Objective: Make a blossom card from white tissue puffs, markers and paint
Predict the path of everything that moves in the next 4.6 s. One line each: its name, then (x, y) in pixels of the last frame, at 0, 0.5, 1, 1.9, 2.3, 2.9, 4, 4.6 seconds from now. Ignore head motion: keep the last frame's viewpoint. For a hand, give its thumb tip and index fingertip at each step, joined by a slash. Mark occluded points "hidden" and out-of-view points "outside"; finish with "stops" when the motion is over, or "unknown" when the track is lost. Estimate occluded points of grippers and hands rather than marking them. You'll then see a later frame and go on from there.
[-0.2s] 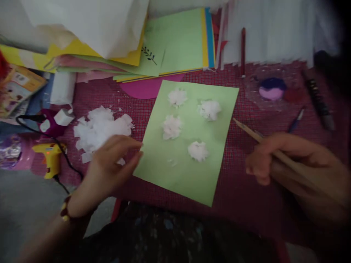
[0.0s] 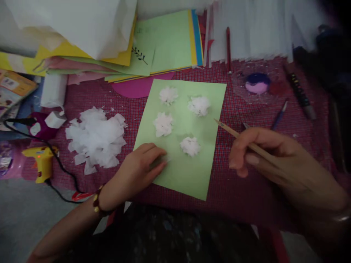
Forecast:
pointed wooden stick: (257, 149) (238, 155) (256, 144) (236, 139) (246, 116) hidden (246, 133) (241, 136)
small white tissue scrap: (166, 158) (174, 159) (223, 149) (209, 144) (201, 128) stops
left hand: (163, 161)/(165, 158) (175, 157)/(170, 163) (183, 119)/(180, 122) (222, 140)/(217, 143) (201, 116)/(198, 121) (186, 124)/(189, 124) (191, 138)/(192, 140) (191, 137)/(189, 139)
right hand: (237, 151)/(239, 154) (216, 171)/(229, 162) (236, 152)/(242, 151) (222, 146)/(229, 141) (243, 130)/(234, 126) (216, 154)/(202, 144) (225, 134)/(210, 130) (219, 135)/(207, 135)

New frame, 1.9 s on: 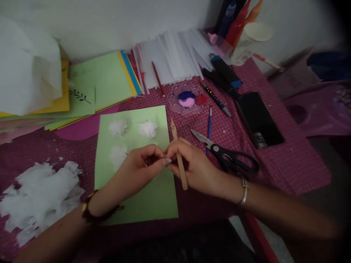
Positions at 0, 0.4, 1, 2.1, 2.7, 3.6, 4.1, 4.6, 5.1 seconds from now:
pointed wooden stick: (179, 155) (177, 135) hidden (180, 149) (178, 152) (178, 146) (184, 140) hidden hidden
small white tissue scrap: (168, 161) (157, 150) stops
left hand: (167, 161)/(165, 164) (145, 145)/(145, 149) (140, 152)/(141, 152) (147, 164)/(149, 165) (147, 163)/(147, 164) (146, 162)/(145, 169) (80, 200)/(85, 196) (62, 198)/(59, 199) (13, 220)/(14, 230)
right hand: (170, 165)/(171, 161) (177, 148)/(171, 146) (167, 174)/(153, 169) (167, 155)/(156, 155) (164, 157)/(155, 159) (169, 148)/(164, 154) (174, 140)/(173, 150) unknown

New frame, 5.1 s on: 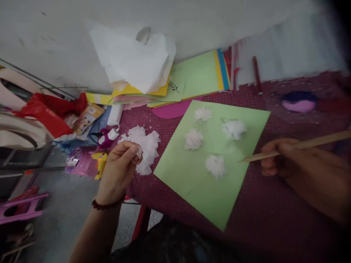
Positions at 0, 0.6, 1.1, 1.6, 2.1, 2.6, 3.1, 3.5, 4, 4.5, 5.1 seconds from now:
pointed wooden stick: hidden (316, 144) (291, 155) (284, 157) (288, 156) (290, 158) (292, 158) (310, 153) (293, 159) (276, 163) (270, 161)
left hand: (137, 148)/(135, 154) (233, 149)/(236, 153) (221, 164)/(229, 168) (225, 167)/(230, 168) (212, 167)/(218, 152) (220, 164)/(227, 164) (223, 155)/(228, 155) (222, 154)/(224, 157) (220, 166)/(228, 168) (220, 165)/(229, 163) (209, 168)/(211, 158)

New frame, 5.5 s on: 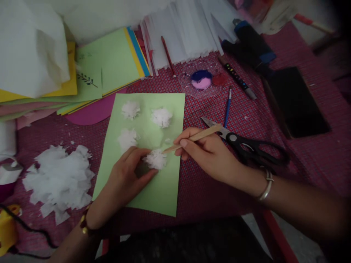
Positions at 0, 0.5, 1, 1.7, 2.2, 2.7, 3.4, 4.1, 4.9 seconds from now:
pointed wooden stick: (193, 139) (203, 127) (216, 116) (209, 125) (192, 138) (191, 136) (194, 136) (192, 138) (188, 141)
left hand: (155, 167)/(152, 155) (151, 151)/(156, 150) (167, 141)/(165, 146) (166, 157)/(171, 161) (148, 159)/(157, 158) (160, 157)/(165, 157) (165, 160)/(165, 159) (154, 168)/(149, 149) (157, 167)/(154, 150)
right hand: (180, 142)/(176, 151) (191, 125)/(187, 135) (202, 108)/(197, 122) (193, 125)/(189, 135) (182, 140)/(179, 150) (182, 138)/(177, 147) (183, 138)/(183, 147) (181, 141)/(179, 148) (178, 140)/(176, 148)

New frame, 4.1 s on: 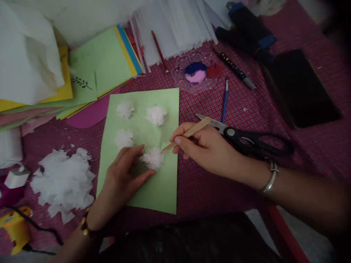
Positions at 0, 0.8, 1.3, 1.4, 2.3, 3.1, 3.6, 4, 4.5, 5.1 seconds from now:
pointed wooden stick: (186, 134) (182, 137) (192, 124) (193, 123) (182, 139) (171, 151) (161, 148) (153, 148) (167, 144) (190, 138)
left hand: (151, 167)/(145, 147) (154, 166)/(150, 149) (133, 167)/(138, 151) (122, 162)/(129, 152) (133, 152)/(137, 154) (138, 156)/(140, 146) (142, 165)/(145, 161) (139, 162)/(142, 159) (141, 169)/(149, 158) (130, 156)/(133, 145)
right hand: (174, 138)/(173, 146) (172, 137)/(171, 145) (190, 112)/(186, 126) (193, 107)/(189, 123) (181, 130)/(178, 138) (170, 153)/(160, 155) (159, 152)/(148, 154) (151, 153)/(141, 157) (144, 163)/(149, 167) (171, 132)/(165, 141)

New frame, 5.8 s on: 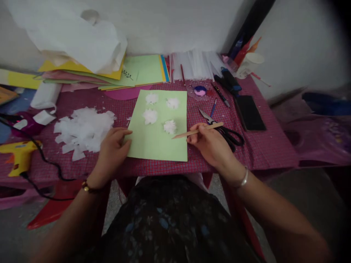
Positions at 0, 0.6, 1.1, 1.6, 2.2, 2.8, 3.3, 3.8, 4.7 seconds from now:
pointed wooden stick: (197, 131) (205, 134) (198, 138) (191, 138) (208, 132) (204, 135) (198, 138) (202, 137) (208, 135)
left hand: (131, 141)/(133, 135) (166, 161)/(168, 153) (172, 161)/(176, 151) (179, 167)/(182, 155) (178, 163)/(179, 150) stops
right hand: (199, 125)/(193, 131) (199, 133)/(194, 134) (193, 138)/(186, 135) (189, 142)/(181, 137) (205, 131)/(198, 131) (199, 136)/(191, 134) (193, 139)/(185, 137) (196, 139)/(186, 136) (200, 136)/(191, 135)

